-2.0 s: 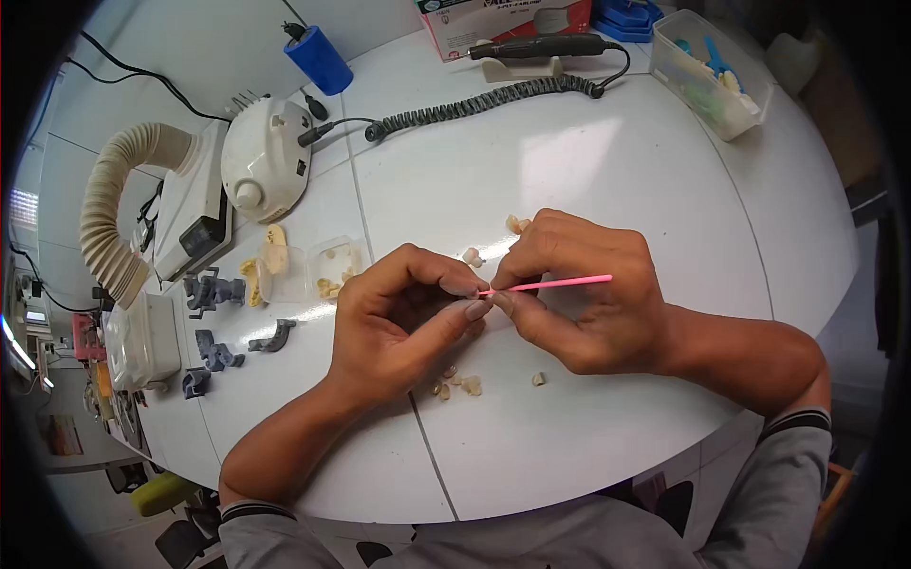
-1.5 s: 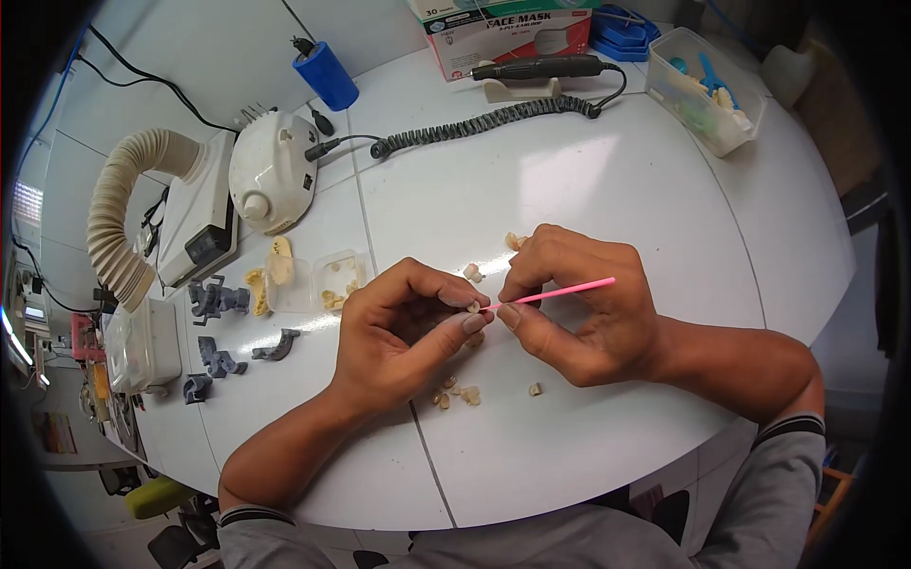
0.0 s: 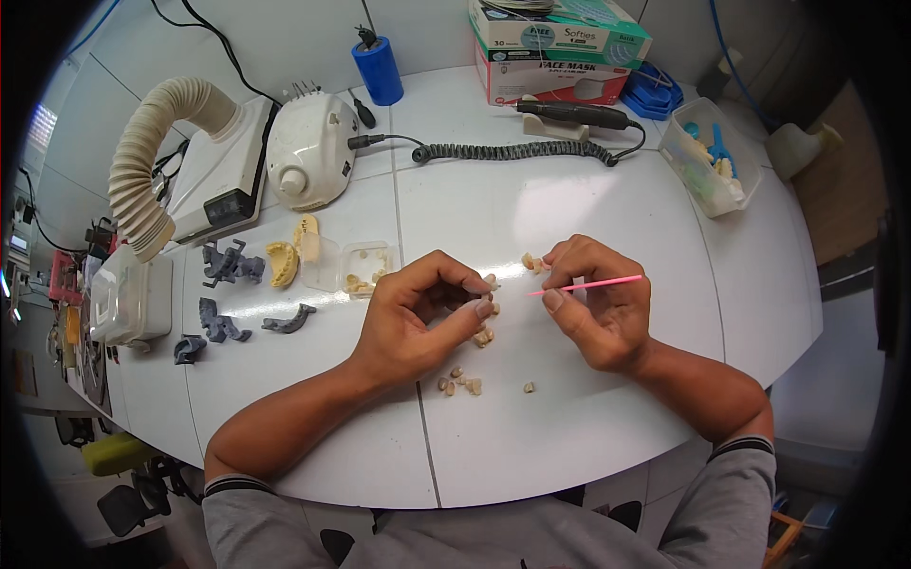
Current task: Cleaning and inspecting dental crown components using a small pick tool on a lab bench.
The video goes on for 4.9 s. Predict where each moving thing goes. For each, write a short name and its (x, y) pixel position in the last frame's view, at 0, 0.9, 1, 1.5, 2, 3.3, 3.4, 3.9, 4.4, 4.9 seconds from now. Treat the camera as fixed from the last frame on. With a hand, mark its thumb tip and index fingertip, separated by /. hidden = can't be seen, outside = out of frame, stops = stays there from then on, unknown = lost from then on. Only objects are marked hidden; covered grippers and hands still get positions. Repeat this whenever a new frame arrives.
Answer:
pink pick tool: (587, 286) (637, 244) (620, 252) (571, 281) (532, 312) (577, 276) (580, 278) (554, 304) (545, 314) (544, 318)
small ivory dental crown: (528, 260) (528, 260) (528, 260) (530, 255) hidden (491, 303) (489, 304) (493, 310) stops
left hand: (480, 311)/(481, 293) (471, 318)/(479, 305) (471, 316)/(478, 304) (464, 287)/(473, 270) (483, 307)/(481, 279) (481, 318)/(486, 301) (482, 319)/(487, 302) (484, 330)/(488, 311) stops
right hand: (551, 295)/(554, 293) (596, 228)/(572, 222) (582, 245)/(567, 239) (536, 271)/(540, 257) (500, 297)/(485, 284) (552, 275)/(530, 277) (566, 275)/(545, 272) (518, 315)/(522, 302) (516, 312)/(521, 306) (513, 315)/(520, 308)

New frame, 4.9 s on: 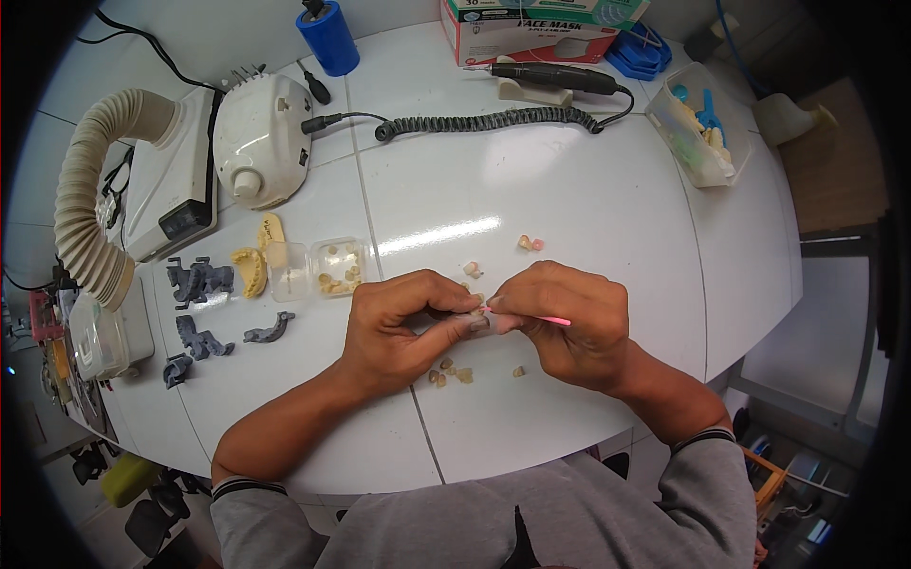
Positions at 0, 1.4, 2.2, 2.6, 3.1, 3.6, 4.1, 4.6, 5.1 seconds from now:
pink pick tool: (530, 316) (548, 266) (522, 278) (525, 281) (530, 284) (529, 286) (516, 284) (526, 251) (520, 247)
left hand: (467, 323)/(469, 306) (462, 313)/(459, 300) (461, 316)/(462, 296) (457, 317)/(462, 301) (461, 317)/(465, 299) (463, 317)/(467, 295) (459, 315)/(464, 303) (469, 293)/(468, 282) (468, 303)/(468, 288)
right hand: (498, 312)/(505, 308) (506, 282)/(505, 284) (483, 299)/(491, 298) (486, 296)/(490, 299) (487, 296)/(492, 298) (488, 296)/(489, 292) (483, 294)/(492, 299) (487, 276)/(489, 276) (482, 277)/(487, 278)

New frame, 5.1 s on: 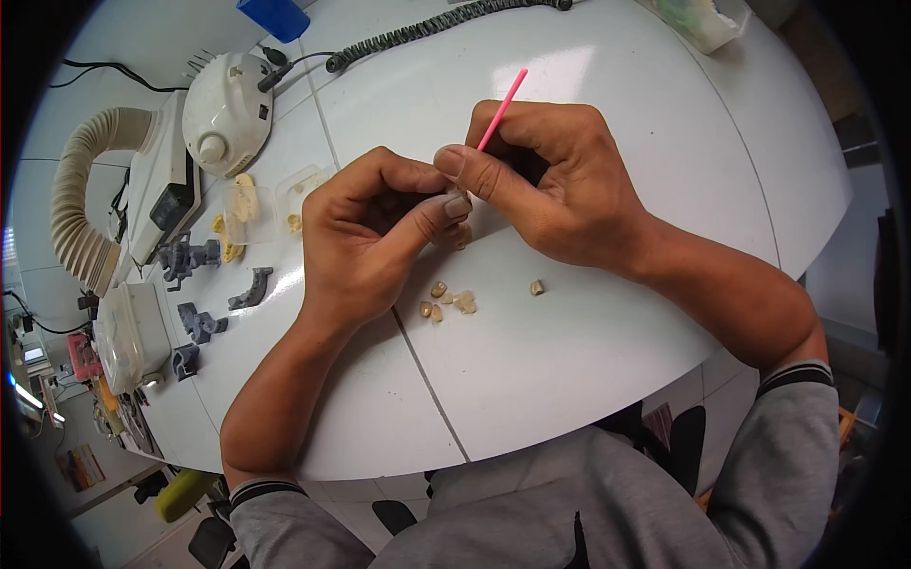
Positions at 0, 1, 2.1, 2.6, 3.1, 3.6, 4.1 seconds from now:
pink pick tool: (495, 122) (492, 128) (504, 139) (535, 112) (530, 100) (521, 104) (525, 119)
left hand: (453, 209)/(448, 191) (445, 204)/(440, 186) (449, 206)/(451, 188) (447, 197)/(449, 177) (444, 191)/(437, 175) (443, 189)/(430, 174) (446, 193)/(439, 179)
right hand: (455, 166)/(468, 173) (456, 163)/(477, 176) (461, 168)/(479, 183) (478, 139)/(500, 171) (482, 115)/(505, 159) (474, 126)/(496, 166) (475, 143)/(496, 177)

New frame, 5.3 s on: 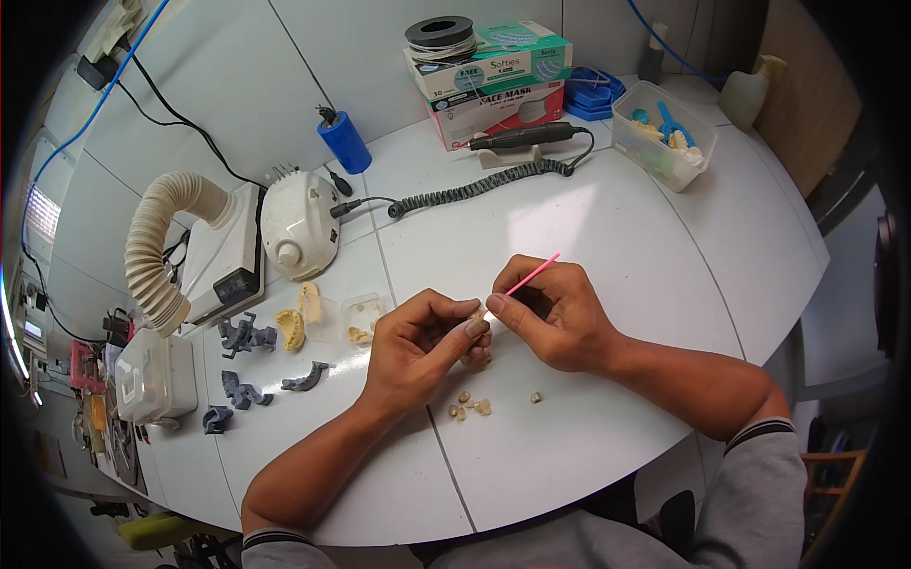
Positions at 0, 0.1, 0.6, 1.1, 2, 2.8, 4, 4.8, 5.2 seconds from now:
pink pick tool: (522, 282) (522, 284) (523, 283) (520, 287) (518, 285) (543, 258) (525, 302) (521, 312) (523, 314)
small ivory dental crown: (477, 313) (477, 314) (478, 314) (480, 318) (479, 313) (464, 299) (474, 325) (478, 330) (481, 327)
left hand: (474, 325)/(478, 314) (474, 326)/(477, 315) (475, 325)/(476, 317) (476, 328)/(479, 319) (475, 325)/(478, 316) (461, 308)/(463, 293) (467, 340)/(474, 316) (471, 348)/(469, 323) (472, 339)/(473, 318)
right hand: (495, 306)/(502, 313) (494, 305)/(502, 313) (492, 304)/(497, 311) (493, 307)/(495, 313) (493, 303)/(498, 311) (529, 259)/(510, 265) (513, 309)/(497, 306) (505, 319)/(494, 315) (504, 322)/(493, 312)

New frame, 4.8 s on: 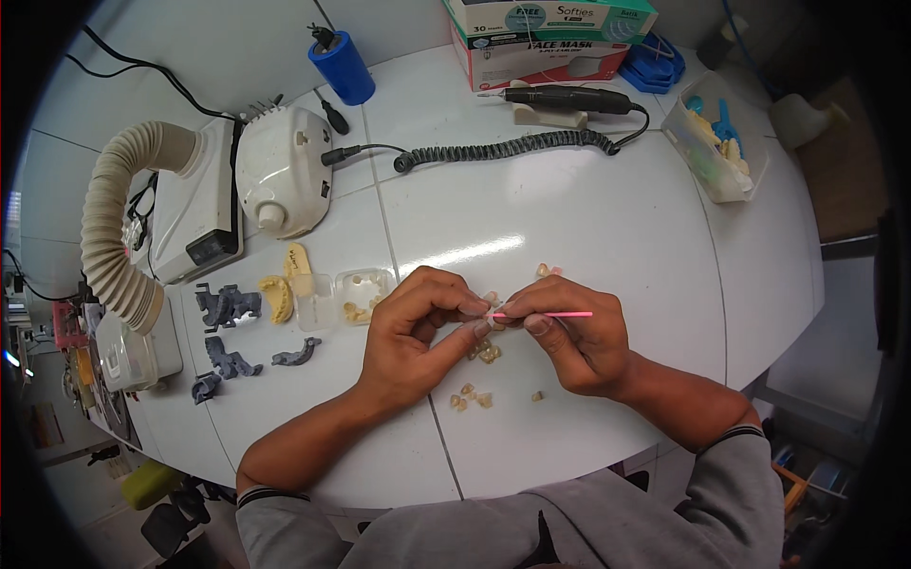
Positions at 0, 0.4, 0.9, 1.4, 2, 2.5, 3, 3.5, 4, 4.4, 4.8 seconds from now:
pink pick tool: (541, 314) (542, 317) (537, 316) (537, 322) (534, 336) (536, 341) (540, 342) (540, 339) (529, 327) stops
left hand: (477, 331)/(480, 309) (480, 323)/(484, 301) (482, 325)/(488, 301) (481, 325)/(485, 297) (485, 336)/(495, 303) (491, 335)/(496, 295) (497, 338)/(492, 297) stops
right hand: (523, 319)/(511, 312) (520, 321)/(510, 309) (520, 319)/(510, 309) (518, 323)/(509, 314) (512, 338)/(503, 332) (519, 337)/(507, 338) (531, 334)/(509, 337) (535, 331)/(511, 335) (518, 327)/(506, 327) (512, 334)/(506, 329) (512, 333)/(509, 327)

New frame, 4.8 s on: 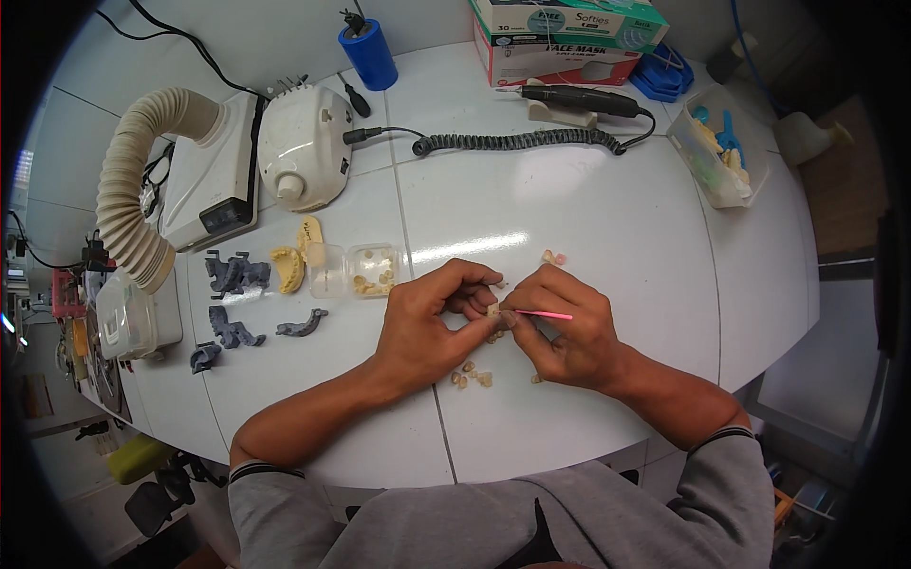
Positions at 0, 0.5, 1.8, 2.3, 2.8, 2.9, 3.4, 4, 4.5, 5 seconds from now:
pink pick tool: (537, 313) (550, 308) (547, 305) (537, 315) (560, 299) (558, 299) (558, 301) (557, 299) (558, 296) (581, 261)
small ivory dental crown: (494, 310) (495, 310) (495, 310) (494, 310) (488, 306) (489, 305) (487, 305) (485, 301) (479, 290) (489, 259)
left hand: (502, 321)/(497, 280) (505, 321)/(497, 281) (501, 320)/(495, 281) (498, 319)/(496, 281) (495, 319)/(491, 280) (493, 320)/(491, 280) (494, 322)/(491, 289) (492, 318)/(485, 294) (483, 305)/(479, 282) (479, 263)/(484, 246)
right hand: (515, 317)/(513, 310) (520, 312)/(519, 308) (517, 311)/(520, 309) (514, 318)/(509, 312) (525, 306)/(526, 301) (524, 305)/(525, 300) (522, 308)/(523, 303) (523, 308)/(523, 303) (529, 291)/(517, 282) (553, 245)/(533, 227)

